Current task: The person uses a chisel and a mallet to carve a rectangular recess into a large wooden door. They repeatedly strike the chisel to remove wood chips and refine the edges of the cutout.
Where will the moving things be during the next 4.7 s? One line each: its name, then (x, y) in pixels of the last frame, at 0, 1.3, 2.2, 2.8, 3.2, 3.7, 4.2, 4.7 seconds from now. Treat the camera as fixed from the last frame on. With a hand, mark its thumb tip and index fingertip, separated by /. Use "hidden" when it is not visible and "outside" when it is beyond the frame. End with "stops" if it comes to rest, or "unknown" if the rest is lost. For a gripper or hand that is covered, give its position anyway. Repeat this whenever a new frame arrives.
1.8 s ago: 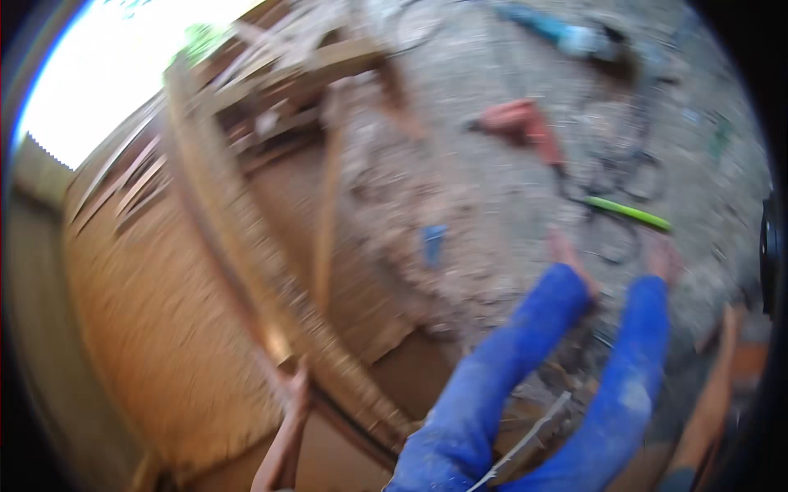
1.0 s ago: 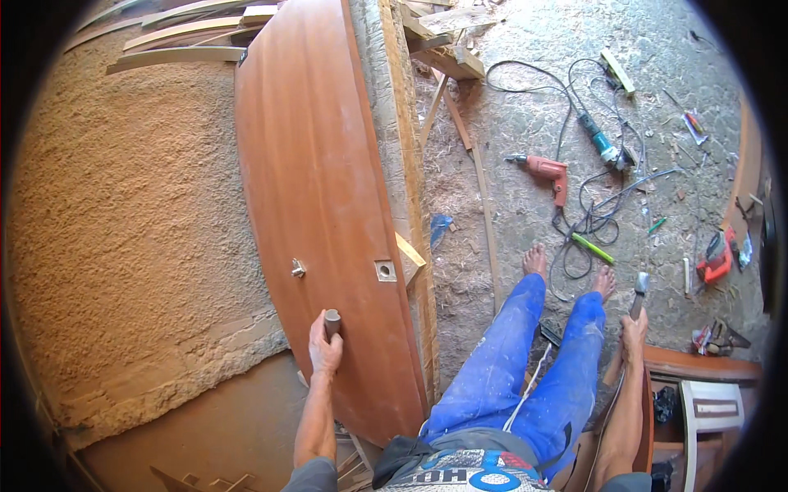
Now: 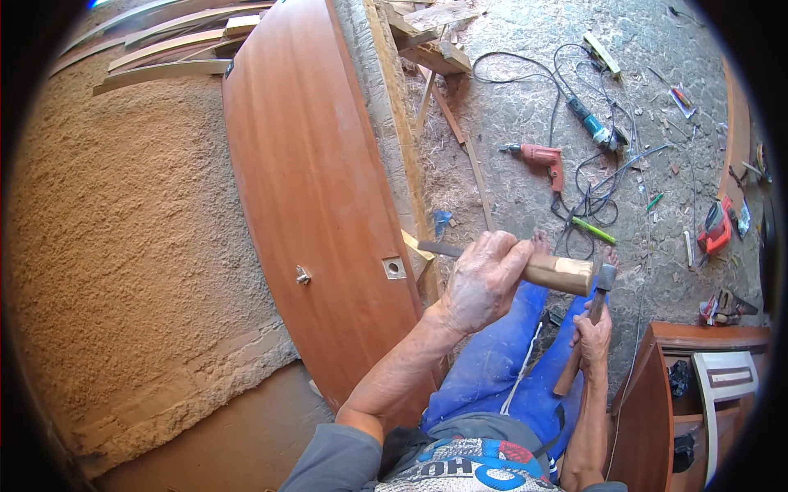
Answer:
wooden-handled chisel: (523, 267) (502, 265) (495, 258) (488, 260) (490, 259) (498, 264) (504, 269) (502, 273)
wooden-handled hatchet: (593, 312) hidden (604, 315) (577, 317) (574, 315) (611, 326) (601, 328) (598, 329)
left hand: (519, 272)/(529, 247) (517, 255)/(498, 258) (506, 245)/(494, 245) (507, 244)/(489, 249) (504, 240)/(488, 248) (501, 245)/(490, 247) (508, 256)/(503, 256) (511, 260)/(500, 261)

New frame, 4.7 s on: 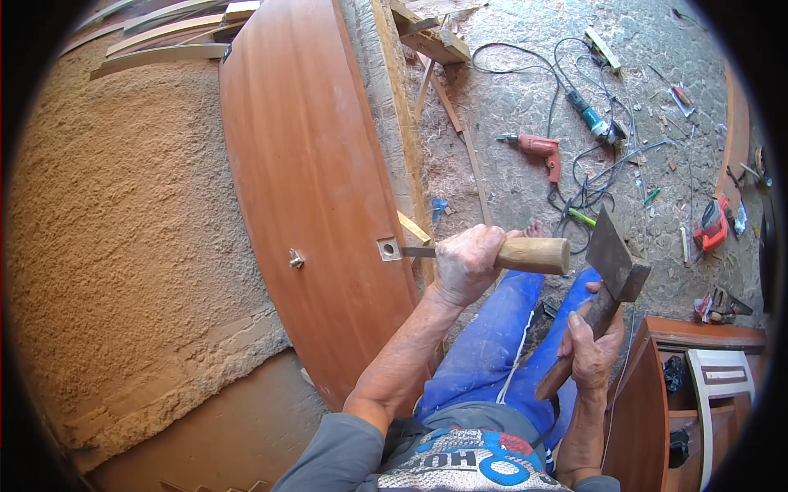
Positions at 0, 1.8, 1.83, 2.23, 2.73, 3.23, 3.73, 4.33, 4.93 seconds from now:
wooden-handled chisel: (502, 253) (491, 261) (493, 257) (416, 249) (361, 236) (504, 269) (488, 252) (484, 240) (478, 235)
wooden-handled hatchet: (600, 312) (577, 320) (587, 319) (600, 310) (590, 316) (592, 328) (589, 321) (599, 326) (568, 316)
left hand: (512, 241)/(501, 241) (507, 240)/(491, 247) (507, 240)/(490, 247) (427, 243)/(420, 243) (380, 229)/(377, 217) (528, 254)/(498, 262) (510, 240)/(485, 249) (504, 225)/(483, 235) (494, 217)/(476, 228)
right hand: (576, 315)/(591, 282) (563, 318)/(575, 287) (566, 319)/(580, 289) (574, 313)/(587, 284) (567, 323)/(581, 293) (568, 333)/(584, 305) (565, 329)/(581, 299) (572, 334)/(591, 301) (558, 314)/(570, 280)

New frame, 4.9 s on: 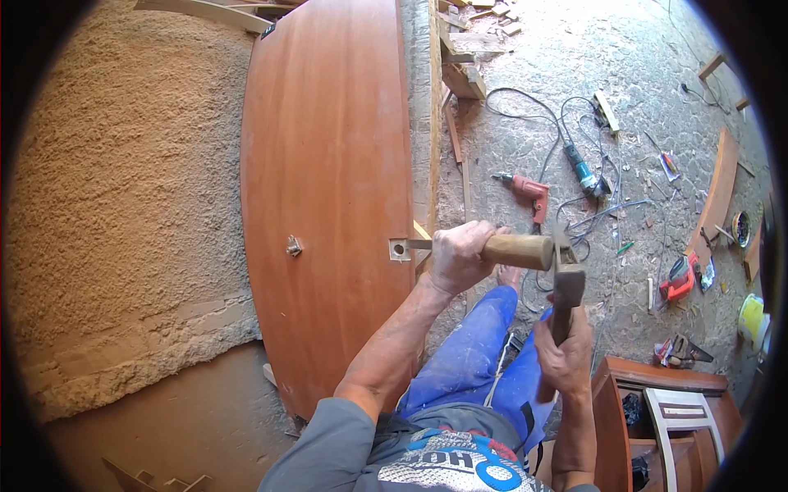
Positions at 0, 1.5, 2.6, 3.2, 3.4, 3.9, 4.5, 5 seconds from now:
wooden-handled chisel: (489, 248) (497, 266) (496, 268) (455, 286) (504, 277) (492, 251) (478, 242) (475, 243)
wooden-handled hatchet: (560, 322) (573, 337) (600, 332) (581, 334) (570, 339) (574, 340) (597, 316) (575, 320)
left hand: (505, 235)/(489, 242) (513, 255)/(496, 260) (511, 257)/(494, 264) (479, 273)/(458, 280) (522, 267)/(497, 272) (508, 242)/(490, 247) (495, 228)/(479, 235) (486, 232)/(478, 234)
right hand: (552, 320)/(564, 292) (548, 341)/(563, 313) (565, 332)/(580, 313) (556, 338)/(572, 314) (544, 344)/(561, 319) (549, 341)/(565, 317) (572, 312)/(590, 287) (547, 316)/(564, 285)

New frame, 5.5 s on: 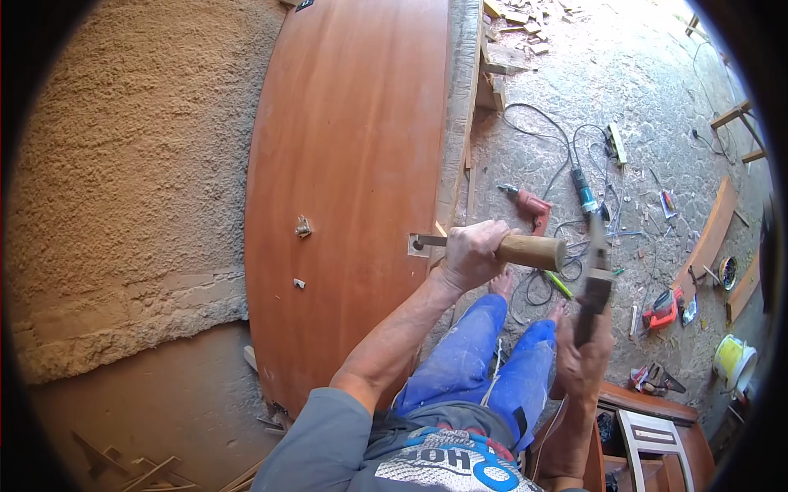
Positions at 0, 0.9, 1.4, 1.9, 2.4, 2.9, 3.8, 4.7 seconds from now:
wooden-handled chisel: (500, 247) (498, 237) (513, 257) (500, 270) (501, 272) (497, 272) (483, 273) (348, 184)
wooden-handled hatchet: (585, 323) (573, 327) (581, 334) (586, 344) (576, 342) (555, 341) (581, 335) (565, 361)
left hand: (519, 236)/(503, 242) (512, 232)/(498, 236) (526, 246)/(509, 250) (516, 262)/(506, 260) (517, 261)/(499, 267) (513, 261)/(496, 267) (480, 269)/(476, 266) (378, 184)/(358, 169)
right hand: (571, 319)/(584, 302) (551, 331)/(565, 310) (556, 336)/(572, 314) (557, 339)/(574, 318) (552, 343)/(568, 325) (541, 341)/(557, 322) (559, 338)/(572, 321) (544, 367)/(557, 346)

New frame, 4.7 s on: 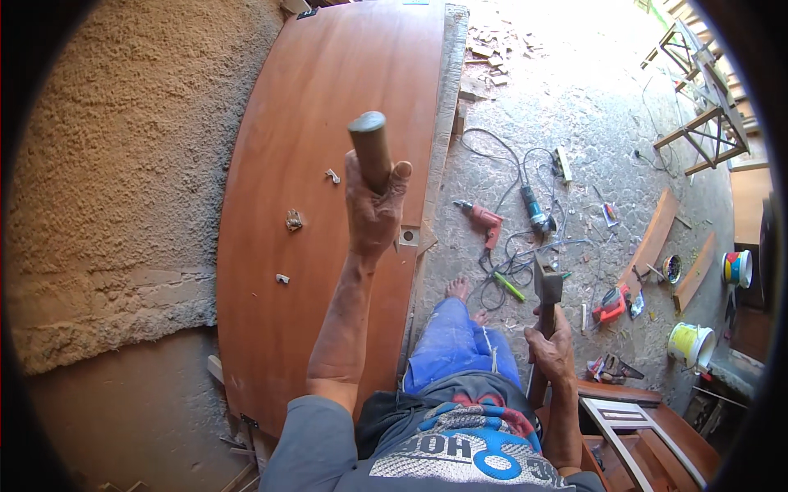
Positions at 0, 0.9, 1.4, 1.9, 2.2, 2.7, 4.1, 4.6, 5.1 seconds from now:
wooden-handled chisel: (376, 166) (393, 183) (405, 190) (419, 187) (398, 191) (363, 198) (385, 190) (391, 190) (393, 190)
wooden-handled hatchet: (545, 322) (541, 319) (516, 322) (624, 244) (456, 230) (480, 238) (489, 243) (481, 247) (419, 214)
left hand: (403, 168)/(386, 155) (428, 180)/(415, 185) (436, 185)/(424, 191) (445, 186)/(428, 187) (448, 192)/(440, 178) (398, 187)/(388, 190) (410, 182)/(401, 186) (420, 187)/(409, 189) (402, 195)/(393, 177)
right hand: (528, 330)/(536, 312) (521, 333)/(530, 312) (495, 333)/(508, 304) (533, 244)/(568, 201) (475, 248)/(476, 228) (490, 255)/(490, 225) (486, 260)/(492, 236) (481, 261)/(485, 231) (456, 233)/(451, 216)

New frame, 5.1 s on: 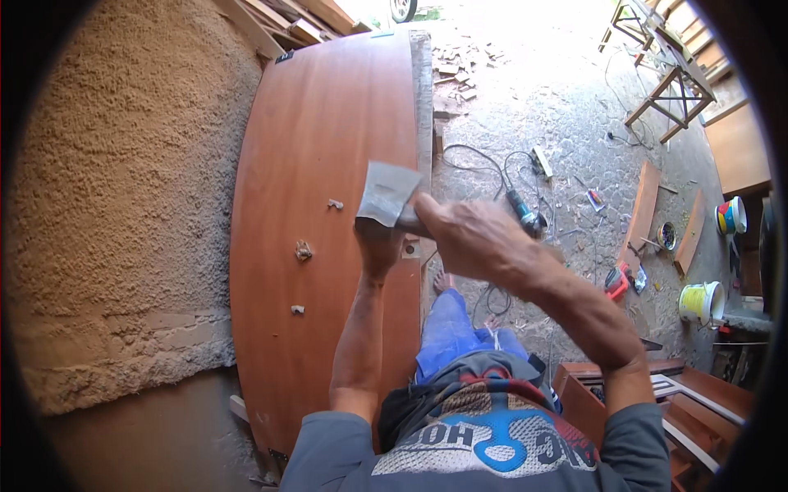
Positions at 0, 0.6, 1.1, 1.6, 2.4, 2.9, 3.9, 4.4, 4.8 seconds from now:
wooden-handled chisel: (388, 207) (392, 205) (385, 224) (383, 224) (380, 225) (429, 238) (500, 257) (490, 260) (490, 260)
wooden-handled hatchet: (415, 220) (502, 254) (499, 259) (439, 228) (463, 255) (417, 241) (541, 331) (533, 323) (533, 321)
left hand: (397, 211)/(386, 196) (424, 196)/(400, 185) (412, 212)/(401, 216) (409, 231)/(399, 216) (408, 219)/(397, 218) (409, 231)/(403, 224) (504, 262)/(504, 252) (497, 261)/(490, 256) (497, 261)/(490, 256)
right hand: (450, 232)/(442, 217) (489, 271)/(496, 248) (485, 281)/(491, 255) (458, 251)/(448, 209) (472, 271)/(468, 242) (448, 253)/(443, 231) (528, 331)/(533, 319) (520, 322)/(525, 312) (520, 320)/(525, 311)

